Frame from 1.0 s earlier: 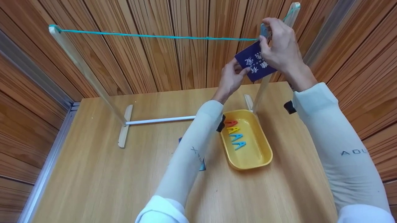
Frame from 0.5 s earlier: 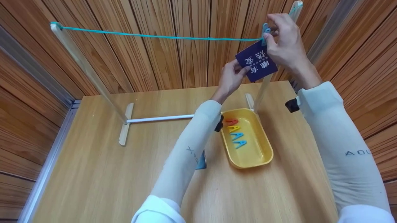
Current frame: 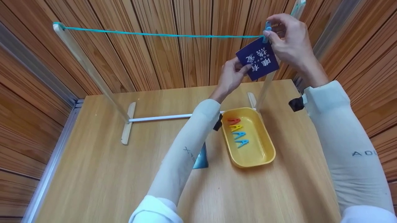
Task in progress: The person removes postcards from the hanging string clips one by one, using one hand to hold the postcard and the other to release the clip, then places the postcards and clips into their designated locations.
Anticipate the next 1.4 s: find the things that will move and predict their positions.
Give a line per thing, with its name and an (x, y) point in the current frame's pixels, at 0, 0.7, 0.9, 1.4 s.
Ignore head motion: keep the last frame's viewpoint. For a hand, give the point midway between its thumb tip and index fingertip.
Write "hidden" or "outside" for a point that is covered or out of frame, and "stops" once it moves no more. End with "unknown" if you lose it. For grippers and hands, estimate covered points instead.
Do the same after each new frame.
blue clothespin: (267, 32) (272, 30) (272, 29) (275, 25)
right hand: (269, 26) (274, 23) (275, 22) (276, 20)

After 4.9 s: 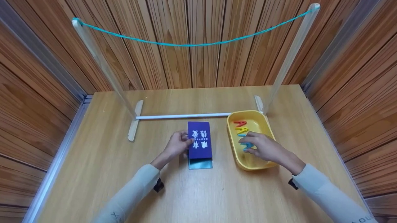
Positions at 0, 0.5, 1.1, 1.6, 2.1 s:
purple postcard with white characters: (200, 140) (197, 147) (198, 150) stops
blue clothespin: (249, 146) hidden hidden hidden (246, 155)
left hand: (195, 136) (192, 144) stops

